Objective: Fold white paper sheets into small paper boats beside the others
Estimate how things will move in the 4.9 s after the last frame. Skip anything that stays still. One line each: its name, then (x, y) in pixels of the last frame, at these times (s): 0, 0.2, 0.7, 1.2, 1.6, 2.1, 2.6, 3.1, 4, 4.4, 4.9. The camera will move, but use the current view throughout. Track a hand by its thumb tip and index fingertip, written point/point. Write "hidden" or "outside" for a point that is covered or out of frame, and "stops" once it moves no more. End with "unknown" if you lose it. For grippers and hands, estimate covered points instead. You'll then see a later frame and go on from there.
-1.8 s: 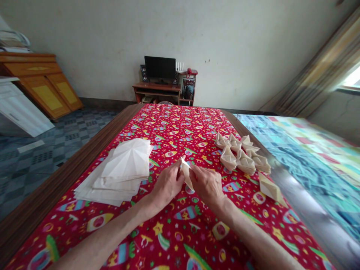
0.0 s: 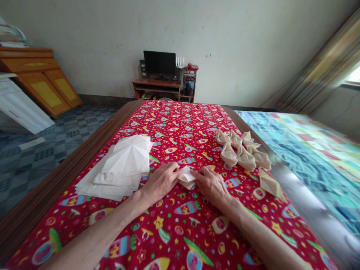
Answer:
left hand: (181, 176)/(186, 172) (180, 178)/(183, 177) (182, 185)/(185, 187) (179, 180)/(181, 182) (178, 178)/(178, 180) (177, 175)/(174, 178) (182, 175)/(183, 172) (183, 190)/(191, 176) (175, 187)/(183, 177) (176, 173)/(175, 178) (183, 166)/(179, 176)
right hand: (196, 178)/(192, 175) (197, 178)/(191, 174) (197, 179)/(191, 175) (195, 183)/(191, 183) (194, 179)/(192, 182) (195, 176)/(197, 180) (195, 177)/(198, 179) (196, 176)/(198, 177) (209, 194)/(191, 180) (204, 189)/(191, 181) (185, 178)/(187, 176)

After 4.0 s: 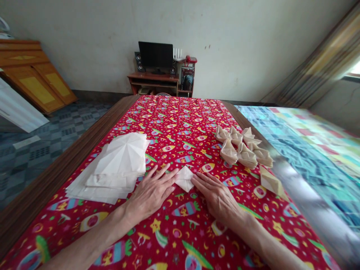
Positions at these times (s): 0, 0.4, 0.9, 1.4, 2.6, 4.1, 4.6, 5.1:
left hand: (173, 188)/(181, 176) (174, 173)/(173, 177) (180, 166)/(177, 176) (181, 170)/(180, 157) (172, 185)/(182, 180) (177, 185)/(178, 186) (174, 176)/(173, 181) (173, 176)/(170, 180)
right hand: (208, 194)/(189, 180) (203, 189)/(189, 180) (182, 178)/(185, 175) (192, 167)/(193, 172) (199, 191)/(183, 190) (189, 186)/(185, 184) (190, 175)/(189, 177) (189, 173)/(193, 176)

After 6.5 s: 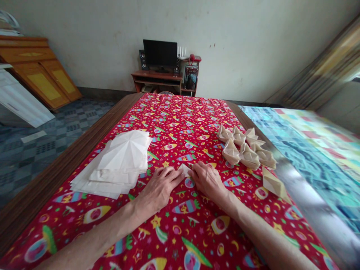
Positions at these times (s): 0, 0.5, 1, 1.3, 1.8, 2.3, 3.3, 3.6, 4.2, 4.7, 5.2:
white folded paper boat: (184, 170) (184, 170) (182, 172) (181, 171) (181, 167) (184, 162) (186, 171) (186, 171) (186, 172) (186, 171) (182, 166)
left hand: (171, 185)/(189, 175) (167, 187)/(185, 176) (164, 183)/(176, 177) (174, 177)/(180, 163) (180, 171)/(183, 166) (183, 165)/(183, 147) (181, 174)/(182, 177) (180, 171)/(180, 174) (183, 169)/(177, 171) (179, 171)/(174, 172) (176, 164)/(176, 167)
right hand: (191, 170)/(194, 173) (198, 190)/(184, 177) (200, 185)/(189, 177) (188, 177)/(187, 171) (189, 173)/(186, 171) (189, 166)/(189, 170) (194, 173)/(190, 172) (192, 169)/(192, 171) (189, 169)/(193, 170) (193, 169)/(195, 172) (184, 177)/(188, 184)

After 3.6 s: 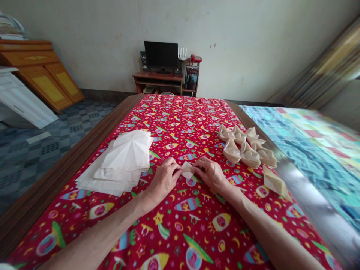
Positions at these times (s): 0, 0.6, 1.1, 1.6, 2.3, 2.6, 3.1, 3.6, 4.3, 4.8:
left hand: (181, 170)/(181, 173) (184, 168)/(178, 170) (181, 169)/(175, 170) (177, 163)/(177, 166) (183, 171)/(181, 173) (182, 172)/(182, 173) (180, 171)/(179, 174) (180, 168)/(177, 171) (180, 169)/(174, 169) (180, 169)/(174, 168)
right hand: (193, 168)/(193, 169) (190, 168)/(194, 169) (194, 168)/(196, 170) (185, 176)/(189, 182) (190, 173)/(188, 172) (191, 174)/(186, 174) (192, 173)/(191, 176) (192, 169)/(193, 174) (192, 170)/(195, 173) (192, 169)/(195, 172)

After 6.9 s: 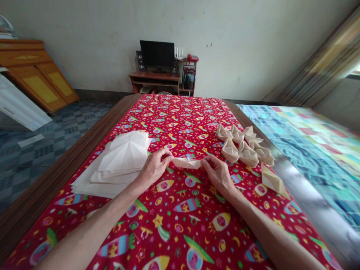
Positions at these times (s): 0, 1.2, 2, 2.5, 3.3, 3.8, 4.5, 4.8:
white folded paper boat: (186, 163) (191, 169) (184, 169) (187, 167) (186, 174) (191, 179) (191, 179) (190, 176)
left hand: (172, 156)/(172, 159) (189, 184)/(194, 170) (173, 175)/(177, 172) (178, 167)/(179, 161) (184, 166)/(186, 168) (184, 172)/(191, 166) (186, 174)/(194, 168) (188, 172)/(192, 171)
right hand: (203, 160)/(202, 165) (198, 173)/(192, 166) (199, 178)/(194, 173) (196, 172)/(196, 169) (193, 173)/(192, 170) (196, 173)/(196, 179) (195, 173)/(195, 177) (197, 179)/(192, 171)

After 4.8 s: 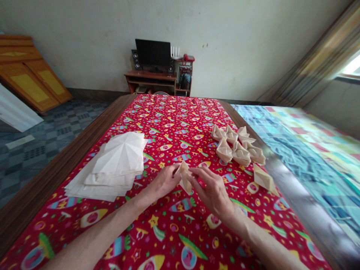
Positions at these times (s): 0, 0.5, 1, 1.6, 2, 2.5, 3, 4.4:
white folded paper boat: (185, 176) (212, 168) (274, 163) (264, 169) (266, 172) (268, 175) (269, 175) (265, 177)
left hand: (184, 173)/(187, 171) (189, 178)/(189, 160) (185, 179)/(191, 175) (184, 180)/(191, 178) (184, 180)/(192, 179) (235, 181)/(237, 178) (256, 175)/(250, 177) (257, 173)/(254, 181)
right hand: (191, 179)/(187, 171) (220, 169)/(213, 165) (282, 176)/(275, 176) (273, 167)/(268, 167) unknown

